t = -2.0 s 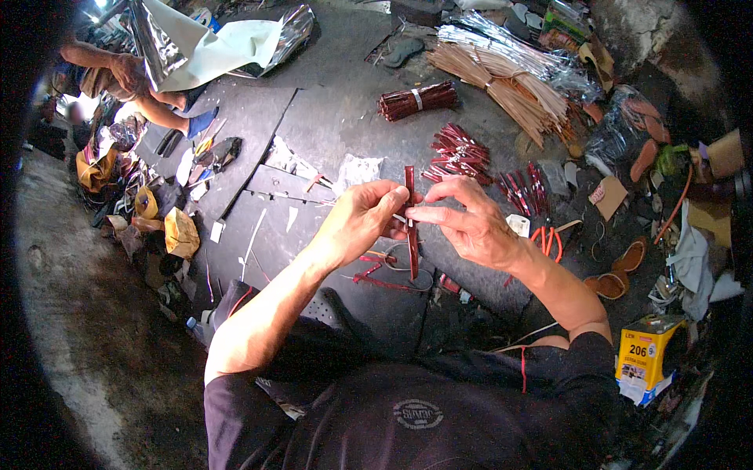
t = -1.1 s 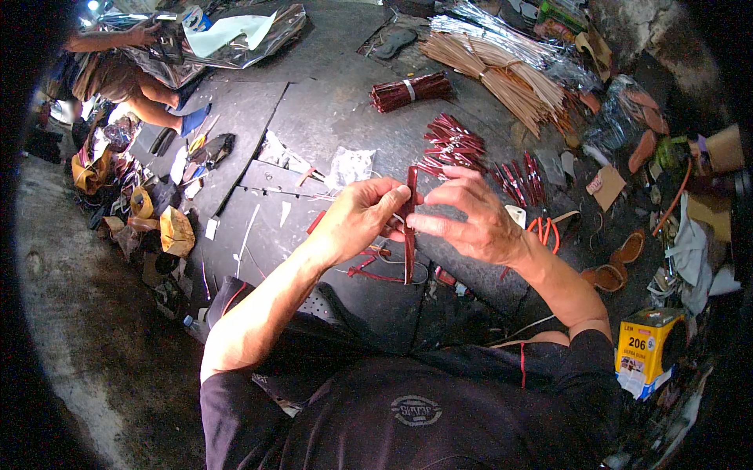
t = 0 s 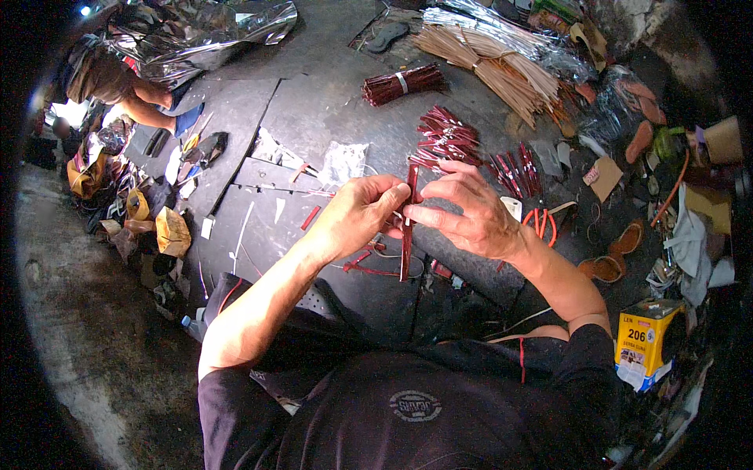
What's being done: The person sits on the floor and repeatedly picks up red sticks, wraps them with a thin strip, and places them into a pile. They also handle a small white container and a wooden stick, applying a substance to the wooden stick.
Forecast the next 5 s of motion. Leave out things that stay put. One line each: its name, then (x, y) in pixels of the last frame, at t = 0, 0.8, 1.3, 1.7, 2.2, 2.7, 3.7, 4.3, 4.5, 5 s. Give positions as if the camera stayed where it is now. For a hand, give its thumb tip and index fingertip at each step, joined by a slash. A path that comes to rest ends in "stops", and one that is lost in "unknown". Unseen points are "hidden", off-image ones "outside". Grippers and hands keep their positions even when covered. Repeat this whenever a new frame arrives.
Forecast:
dark red strip with silver band: (407, 221) (402, 217) (405, 217) (405, 217) (405, 217) (405, 217) (405, 217) (405, 217) (403, 216) (388, 179)
small white rectangular container: (509, 210) (509, 210) (509, 210) (509, 210) (509, 210) (509, 210) (500, 234) (492, 247) stops
left hand: (405, 185)/(415, 202) (404, 189)/(412, 193) (320, 427)/(382, 413) (392, 237)/(396, 209) (387, 226)/(391, 204) (395, 236)/(400, 216) (479, 234)/(477, 230) (385, 196)/(369, 194) (346, 180)/(333, 180) (345, 182)/(341, 173)
right hand: (436, 223)/(414, 215) (485, 174)/(488, 157) (533, 170)/(540, 158) (533, 180)/(540, 168) (525, 181)/(534, 177) (518, 183)/(523, 173) (513, 203)/(516, 191) (436, 205)/(439, 189) (403, 220)/(414, 201) (399, 190)/(405, 170)

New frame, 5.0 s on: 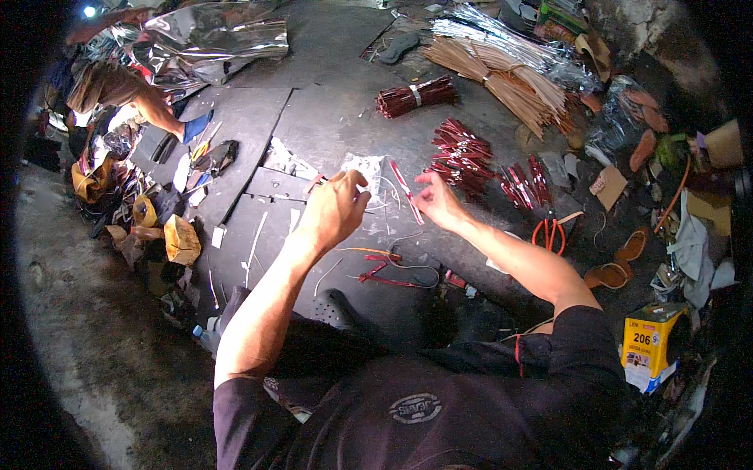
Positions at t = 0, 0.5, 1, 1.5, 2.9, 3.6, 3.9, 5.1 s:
dark red strip with silver band: (406, 192) (427, 185) (457, 199) (455, 204) (437, 230) (448, 241) (448, 241) (434, 212)
left hand: (366, 195)/(362, 186) (418, 178)/(421, 182) (438, 182)/(439, 177) (429, 175)/(435, 174) (425, 190)/(433, 209) (441, 204)/(445, 221) (441, 202)/(445, 220) (422, 188)/(424, 193)
right hand: (415, 203)/(420, 182) (455, 203)/(461, 170) (494, 281)/(505, 253) (488, 278)/(503, 253) (458, 240)/(439, 237) (465, 235)/(446, 232) (464, 234)/(445, 231) (560, 150)/(558, 133)

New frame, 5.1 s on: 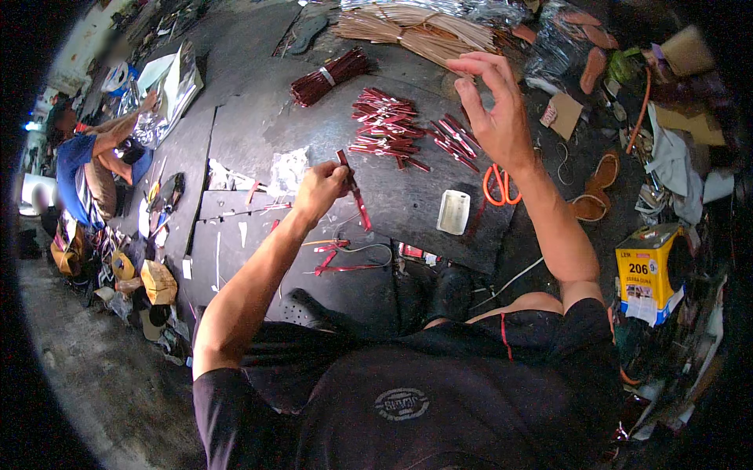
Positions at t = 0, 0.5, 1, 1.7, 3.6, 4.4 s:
dark red strip with silver band: (354, 190) (443, 163) hidden hidden hidden hidden
dark red strip with silver band: hidden hidden hidden hidden (283, 159) (289, 179)
left hand: (343, 169)/(349, 172) (432, 159)/(431, 160) (331, 193)/(325, 178) (307, 240)/(300, 214) (268, 159)/(285, 156) (282, 166)/(296, 165)
right hand: (461, 85)/(454, 66) (496, 107)/(495, 93) (402, 159)/(395, 138) (383, 153)/(367, 133) (323, 180)/(314, 139) (418, 165)/(421, 145)

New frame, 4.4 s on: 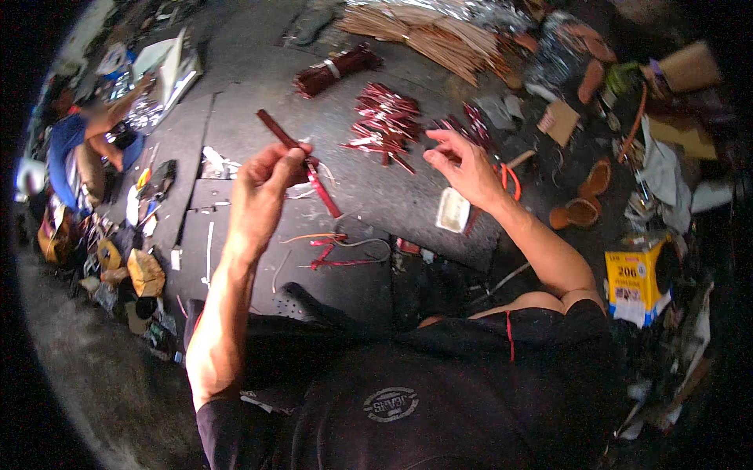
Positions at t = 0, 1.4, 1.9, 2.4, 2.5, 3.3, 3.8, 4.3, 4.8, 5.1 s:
dark red strip with silver band: (302, 164) (356, 195) (353, 216) (352, 218) (354, 217) (352, 185) (427, 165) stops
left hand: (297, 150)/(310, 150) (341, 162)/(360, 173) (347, 178)/(363, 193) (350, 178)/(361, 193) (352, 178)/(364, 193) (333, 159)/(344, 166) (425, 151)/(425, 154) (412, 170)/(405, 175) (328, 226)/(322, 209) (318, 229)/(311, 209)
right hand: (428, 161)/(431, 142) (441, 191)/(426, 181) (393, 208)/(362, 206) (395, 223)/(365, 223) (395, 219)/(366, 219) (472, 105)/(466, 76) (530, 103)/(530, 82) (479, 121)/(478, 105) (389, 154)/(382, 141) (391, 153)/(383, 141)

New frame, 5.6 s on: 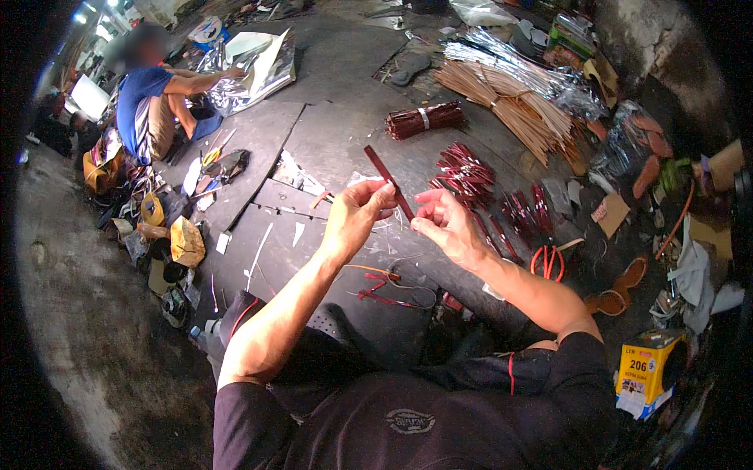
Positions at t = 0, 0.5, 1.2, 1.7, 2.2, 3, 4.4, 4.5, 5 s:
dark red strip with silver band: (392, 187) (426, 211) (439, 221) (440, 233) (454, 262) (445, 272) (435, 236) (438, 231) (422, 217)
left hand: (389, 188)/(391, 187) (426, 201)/(428, 198) (430, 197)/(435, 200) (428, 203)/(438, 212) (450, 231)/(458, 245) (447, 241)/(447, 255) (429, 213)/(432, 219) (432, 212)/(433, 217) (414, 212)/(410, 210)
right hand: (417, 224)/(419, 201) (502, 262)/(510, 246) (485, 305)/(500, 279) (484, 300)/(497, 288) (490, 267)/(474, 257) (471, 285)/(448, 279) (575, 220)/(581, 208) (577, 241)/(586, 230) (574, 239)/(592, 237)

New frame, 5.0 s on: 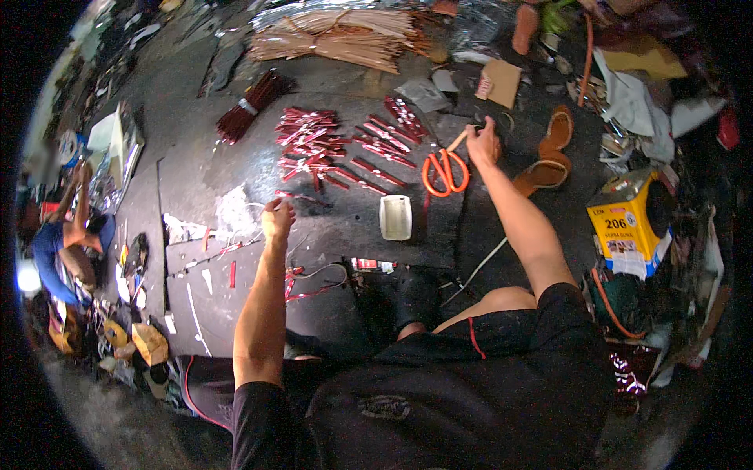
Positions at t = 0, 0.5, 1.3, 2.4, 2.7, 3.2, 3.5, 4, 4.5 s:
small white rectangular container: (395, 217) (395, 217) (395, 217) (404, 185) (416, 158) stops
long flat tan strip: (454, 145) (469, 132) (309, 177) (333, 248) (343, 238) (362, 234) (334, 233) (343, 232) (340, 228)
left hand: (287, 198)/(285, 197) (298, 176)/(300, 168) (304, 229)/(309, 233) (337, 246)/(340, 247) (351, 233)/(351, 234) (357, 238)/(359, 240) (324, 236)/(324, 238) stops
right hand: (471, 129)/(491, 117) (494, 104)/(516, 97) (348, 127)/(368, 90) (400, 207)/(427, 169) (416, 180)/(437, 148) (409, 208)/(409, 193) (395, 203)/(395, 185) (411, 187)/(427, 158) (407, 179)/(428, 166)

